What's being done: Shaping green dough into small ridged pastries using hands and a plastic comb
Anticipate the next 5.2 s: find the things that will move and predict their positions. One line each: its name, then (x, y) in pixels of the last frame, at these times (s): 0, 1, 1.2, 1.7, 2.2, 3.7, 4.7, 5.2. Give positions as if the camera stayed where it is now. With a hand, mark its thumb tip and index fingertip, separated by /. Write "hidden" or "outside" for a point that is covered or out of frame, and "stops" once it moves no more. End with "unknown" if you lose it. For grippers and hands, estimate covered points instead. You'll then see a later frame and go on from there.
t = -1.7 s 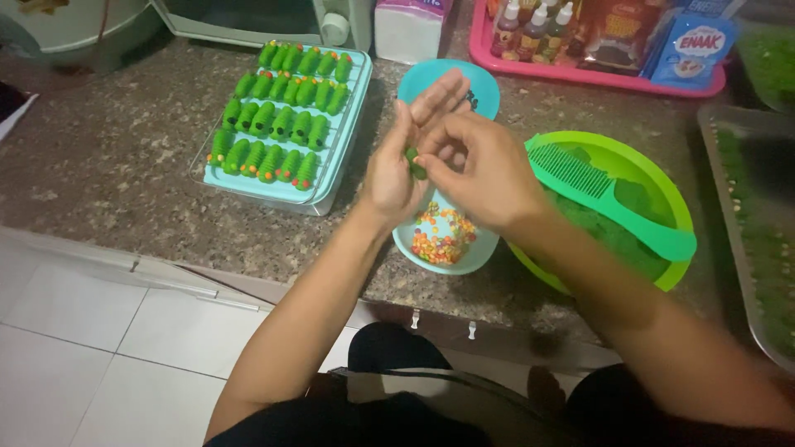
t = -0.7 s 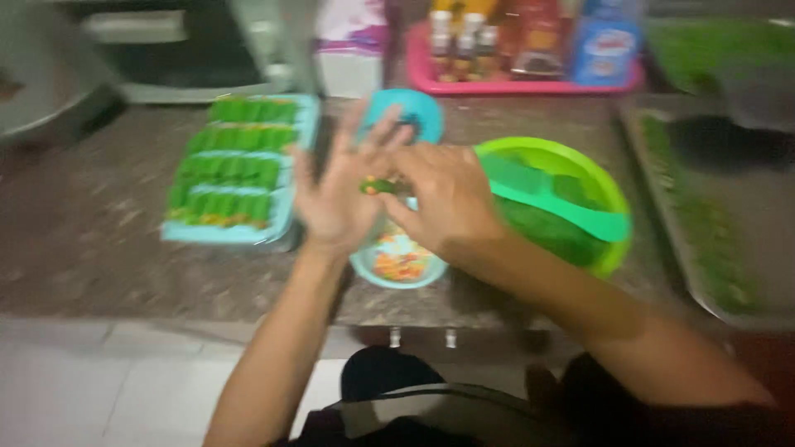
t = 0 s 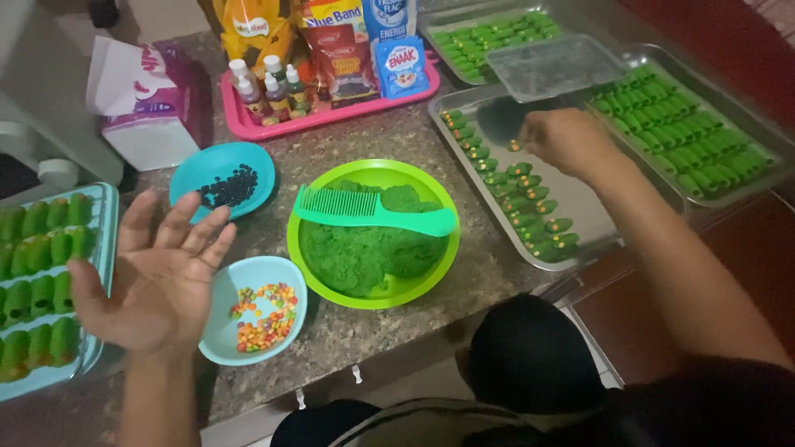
green ridged dough pastry with sprinkle eyes: (520, 144) (517, 157) stops
small oblong piece of green dough: hidden hidden hidden hidden hidden (354, 232) (385, 198) (378, 196)
left hand: (80, 263)/(155, 195) (98, 261)/(173, 200) (97, 261)/(173, 201) (96, 259)/(157, 200) (383, 335)/(392, 310) (355, 243)/(341, 206) (350, 214)/(348, 198) (365, 214)/(364, 195)
right hand: (529, 145)/(525, 142) (519, 153)/(513, 154) (523, 148)/(517, 157) (483, 165)/(474, 149) (402, 220)/(392, 198) (363, 235)/(354, 219) (387, 201)/(378, 175) (387, 206)/(371, 180)

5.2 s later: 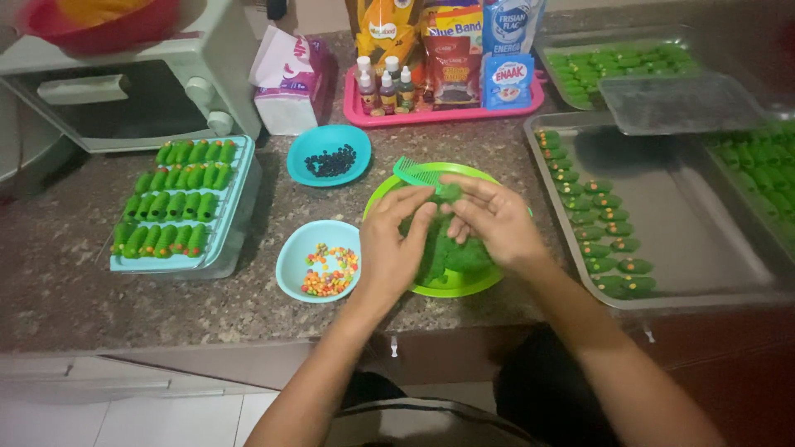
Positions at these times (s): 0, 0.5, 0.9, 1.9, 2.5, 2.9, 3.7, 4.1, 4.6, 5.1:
small oblong piece of green dough: (448, 194) (442, 207) (432, 215) (415, 230) hidden hidden hidden hidden (384, 349) hidden
left hand: (432, 205)/(435, 189) (438, 211)/(448, 214) (430, 218)/(434, 200) (402, 209)/(416, 186) (310, 254)/(373, 193) (331, 269)/(375, 230) (335, 306)/(381, 259) (311, 316)/(377, 256) (306, 297)/(386, 239) (325, 379)/(342, 255)
right hand: (455, 205)/(446, 180) (441, 212)/(445, 195) (440, 219)/(436, 198) (415, 255)/(403, 223) (295, 358)/(252, 282) (353, 382)/(304, 309) outside/(229, 414) outside/(221, 389) (339, 338)/(298, 228) (301, 418)/(231, 307)

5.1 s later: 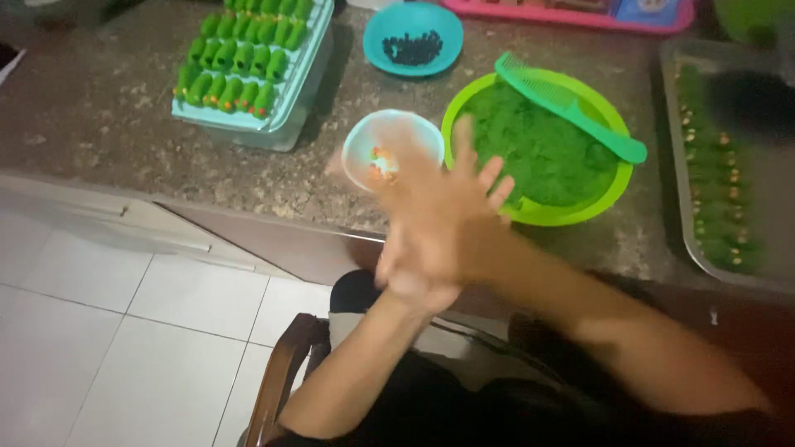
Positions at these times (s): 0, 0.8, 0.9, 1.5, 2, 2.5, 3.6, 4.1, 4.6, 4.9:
left hand: (393, 266)/(426, 145) (397, 178)/(447, 137) (399, 179)/(448, 140) (387, 194)/(450, 151) (362, 203)/(450, 152) (354, 292)/(347, 177) (411, 166)/(472, 135) (377, 289)/(338, 175) (405, 178)/(454, 136) (405, 185)/(433, 147)
right hand: (379, 293)/(312, 166) (448, 327)/(344, 194) (453, 322)/(345, 189) (315, 277)/(298, 225) (318, 266)/(365, 174) (373, 437)/(285, 301) (390, 307)/(316, 186) (382, 202)/(444, 135) (402, 340)/(335, 189) (376, 346)/(320, 204)

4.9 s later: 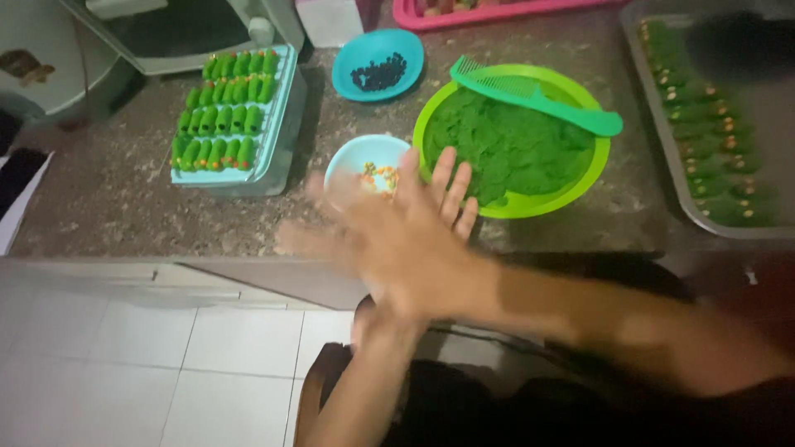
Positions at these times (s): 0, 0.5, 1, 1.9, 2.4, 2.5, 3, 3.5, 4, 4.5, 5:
green plastic comb: (535, 101) (535, 101) (535, 101) (535, 101) (535, 101) (535, 101) (535, 101) (523, 89) (530, 89) (547, 83) (545, 113)
small oblong piece of green dough: hidden (430, 246) hidden hidden hidden hidden (391, 196) (522, 52) (523, 48) (557, 30) (501, 112)
left hand: (384, 199)/(407, 158) (357, 200)/(393, 190) (378, 196)/(402, 157) (362, 199)/(391, 193) (357, 193)/(373, 134) (355, 191)/(395, 145) (311, 156)/(373, 85) (403, 74)/(400, 51) (472, 71)/(457, 24) (449, 59)/(469, 51) (476, 100)/(485, 78)
right hand: (364, 357)/(293, 234) (381, 199)/(346, 107) (350, 346)/(289, 226) (347, 272)/(329, 155) (360, 224)/(345, 123) (357, 226)/(342, 126) (398, 212)/(389, 168) (515, 67)/(531, 44) (516, 63)/(531, 42) (549, 48)/(553, 21) (495, 122)/(506, 105)

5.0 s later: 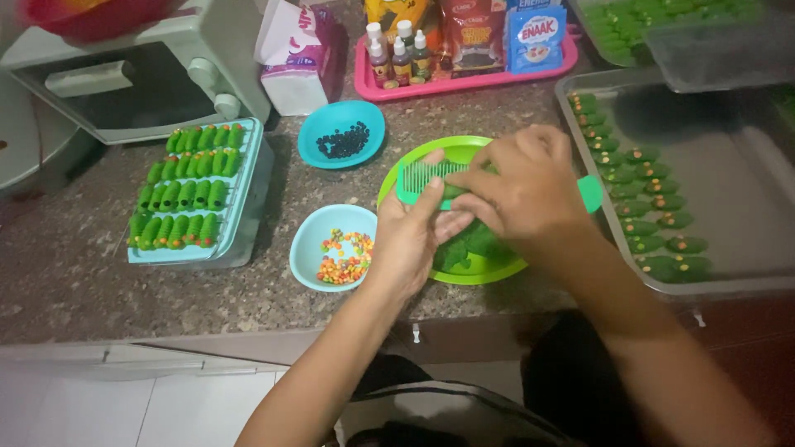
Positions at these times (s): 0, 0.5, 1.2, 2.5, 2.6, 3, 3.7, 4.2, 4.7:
green plastic comb: (497, 187) (511, 200) (503, 219) (470, 208) (469, 209) (458, 207) (471, 209) (497, 174) (491, 176)
small oblong piece of green dough: (457, 189) (464, 200) (475, 216) (438, 197) (436, 198) (421, 187) (447, 172) (494, 136) (397, 200)
left hand: (434, 178)/(441, 156) (437, 184)/(457, 173) (457, 204)/(462, 184) (405, 186)/(418, 171) (406, 187)/(419, 173) (395, 184)/(410, 170) (416, 177)/(423, 160) (441, 131)/(421, 92) (334, 141)/(427, 97)
right hand: (452, 199)/(461, 182) (425, 174)/(418, 117) (461, 148)/(435, 120) (432, 208)/(435, 201) (433, 201)/(435, 197) (432, 203)/(422, 185) (451, 179)/(449, 165) (498, 149)/(495, 133) (417, 214)/(405, 173)

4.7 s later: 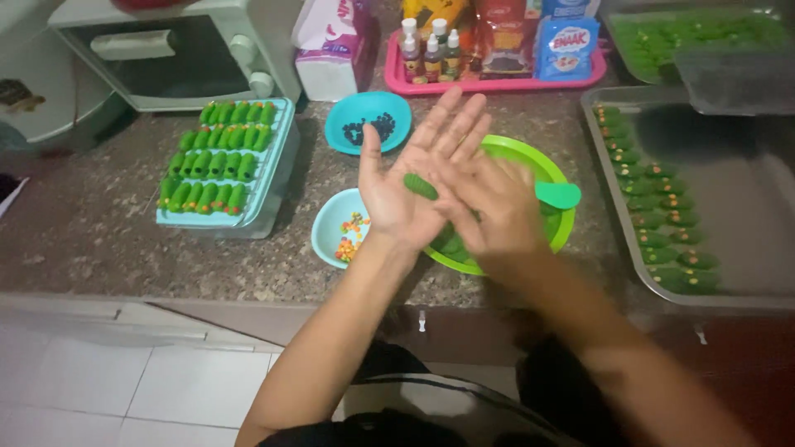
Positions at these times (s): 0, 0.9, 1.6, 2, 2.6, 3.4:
small oblong piece of green dough: (420, 186) (302, 153) (308, 164) (316, 169) (325, 177) (306, 163)
tiny yellow sprinkle: hidden hidden hidden hidden (327, 169) (301, 154)
left hand: (369, 123)/(458, 91) (259, 100)/(328, 78) (265, 108)/(339, 87) (287, 110)/(362, 99) (310, 114)/(367, 136) (257, 111)/(327, 96)
right hand: (439, 200)/(431, 161) (402, 216)/(402, 219) (364, 223)/(368, 230) (359, 182)/(362, 170) (330, 166)/(329, 164) (381, 237)/(370, 238)

